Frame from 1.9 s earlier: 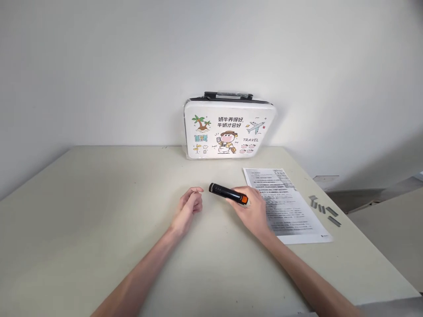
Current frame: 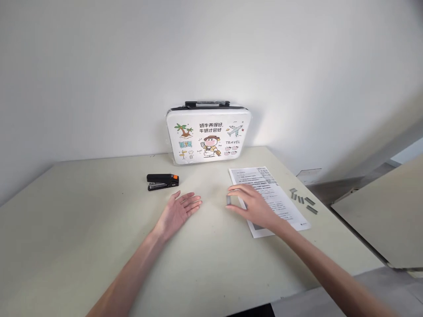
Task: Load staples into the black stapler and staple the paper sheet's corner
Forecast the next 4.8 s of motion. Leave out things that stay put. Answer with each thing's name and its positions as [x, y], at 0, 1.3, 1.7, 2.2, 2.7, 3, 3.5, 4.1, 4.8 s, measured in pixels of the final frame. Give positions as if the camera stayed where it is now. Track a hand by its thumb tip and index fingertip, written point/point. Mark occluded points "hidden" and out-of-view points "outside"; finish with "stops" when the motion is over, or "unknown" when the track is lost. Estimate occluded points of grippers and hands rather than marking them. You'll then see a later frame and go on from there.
printed paper sheet: [266, 199] [266, 199] [266, 199] [266, 199] [266, 199] [266, 199] [262, 203] [202, 238] [173, 247]
left hand: [183, 191]/[194, 194] [189, 193]/[195, 195] [190, 194]/[196, 196] [192, 195]/[196, 196] [193, 196]/[197, 196] [193, 195]/[196, 196] [195, 195]/[199, 197] [207, 215]/[205, 199] [181, 217]/[182, 204]
right hand: [229, 205]/[227, 198] [249, 210]/[246, 212] [235, 223]/[235, 229] [236, 226]/[234, 232] [236, 227]/[233, 233] [255, 218]/[248, 214] [284, 234]/[276, 213] [221, 282]/[213, 253] [298, 209]/[318, 197]

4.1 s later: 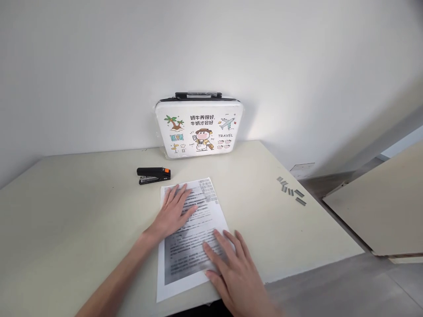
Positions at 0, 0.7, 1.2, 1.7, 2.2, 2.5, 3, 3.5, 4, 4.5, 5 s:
printed paper sheet: [192, 231] [161, 239] stops
bunch of silver staple strips: [291, 190] [292, 189] [274, 179] [228, 171] [179, 176] stops
left hand: [198, 208]/[196, 193] [171, 211]/[173, 198] [171, 210]/[172, 198] [171, 210]/[172, 199] [171, 213]/[172, 201] [168, 210]/[170, 200] [166, 209]/[170, 199] [165, 208]/[169, 198] [140, 193]/[142, 194] [122, 191]/[105, 206] [122, 192]/[110, 208]
right hand: [209, 272]/[202, 244] [287, 201]/[306, 190] [265, 177]/[272, 170] [224, 170]/[221, 165] [179, 168]/[173, 169] [175, 166]/[169, 170] [184, 165]/[179, 168] [207, 183]/[201, 182] [213, 186]/[211, 190] [215, 190]/[214, 196] [218, 195]/[218, 201]

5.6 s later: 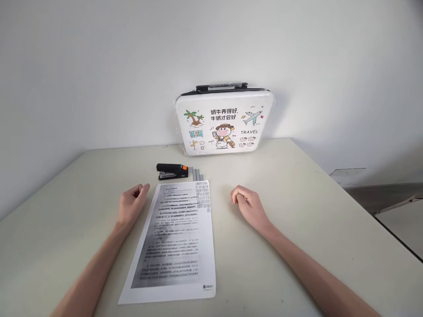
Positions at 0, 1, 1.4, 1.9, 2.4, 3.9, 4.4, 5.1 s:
black stapler: [172, 171] [173, 171] [172, 170] [225, 195] [246, 201] [245, 206] stops
silver staple strip: hidden hidden hidden hidden hidden hidden [203, 175] [210, 189]
left hand: [149, 186]/[137, 200] [169, 172]/[173, 168] [169, 168]/[172, 165] [227, 197]/[226, 178] [185, 224]/[183, 196] [208, 212]/[206, 208] [205, 177]/[207, 178] [206, 183]/[213, 191]
right hand: [240, 200]/[237, 205] [239, 199]/[236, 204] [238, 197]/[235, 203] [227, 202]/[227, 194] [250, 208]/[247, 200] [247, 214]/[247, 210] stops

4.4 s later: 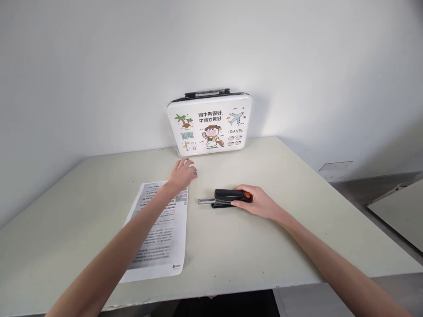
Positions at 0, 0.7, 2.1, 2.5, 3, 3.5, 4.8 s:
silver staple strip: [195, 173] [198, 181] [198, 211] [194, 201] [197, 195] [205, 200] hidden
left hand: [196, 175]/[198, 175] [193, 176]/[201, 184] [196, 212]/[196, 214] [200, 204]/[196, 204] [194, 190]/[201, 202] [207, 203]/[210, 198] [209, 205]/[210, 204]

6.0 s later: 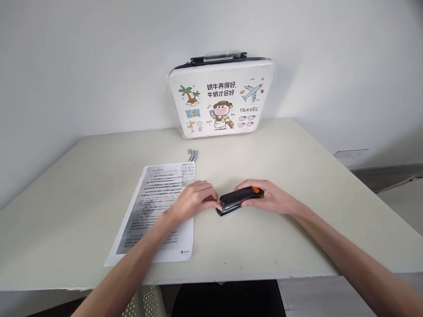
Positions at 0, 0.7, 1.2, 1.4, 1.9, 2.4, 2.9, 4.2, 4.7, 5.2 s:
black stapler: [241, 198] [238, 199] [238, 199] [240, 198] [232, 202] [224, 206] [225, 206] hidden [242, 199] [264, 177]
printed paper sheet: [159, 210] [158, 217] [173, 234] [185, 237] [185, 240] [190, 245] [193, 244] [190, 238] [177, 240] [198, 235]
left hand: [225, 209]/[215, 203] [172, 287]/[179, 225] [176, 286]/[205, 261] [188, 291]/[222, 270] [221, 228]/[223, 188] [228, 226]/[227, 190] [228, 224]/[226, 190] [225, 221]/[224, 187] [204, 222]/[208, 190] [169, 252]/[175, 218]
right hand: [242, 205]/[237, 197] [239, 205]/[236, 197] [239, 206]/[237, 197] [239, 206]/[236, 197] [224, 188]/[218, 183] [211, 189]/[209, 188] [215, 189]/[209, 185] [214, 189]/[206, 182] [243, 204]/[242, 197] [264, 182]/[267, 176]

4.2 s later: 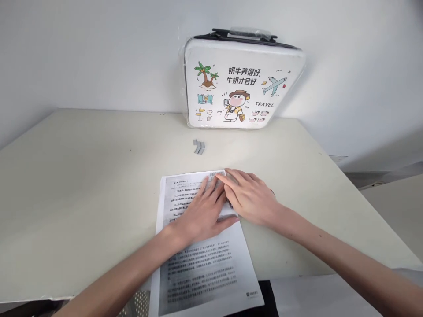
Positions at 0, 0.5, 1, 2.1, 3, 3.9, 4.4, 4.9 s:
black stapler: hidden [256, 198] [280, 177] [292, 169] [228, 179] [229, 180] [232, 178] [240, 169]
printed paper sheet: [202, 238] [190, 240] [210, 234] [298, 179] stops
left hand: [241, 220]/[239, 184] [218, 221]/[223, 186] [176, 253]/[186, 216] [253, 174]/[249, 160] [201, 159]/[203, 164] [198, 153]/[202, 162] [196, 157]/[213, 164] [198, 162]/[202, 158]
right hand: [229, 186]/[217, 177] [258, 203]/[255, 195] [281, 182]/[282, 176] [293, 173]/[294, 168] [239, 169]/[230, 170] [232, 183]/[234, 179] [239, 181]/[232, 187] [255, 173]/[243, 173]

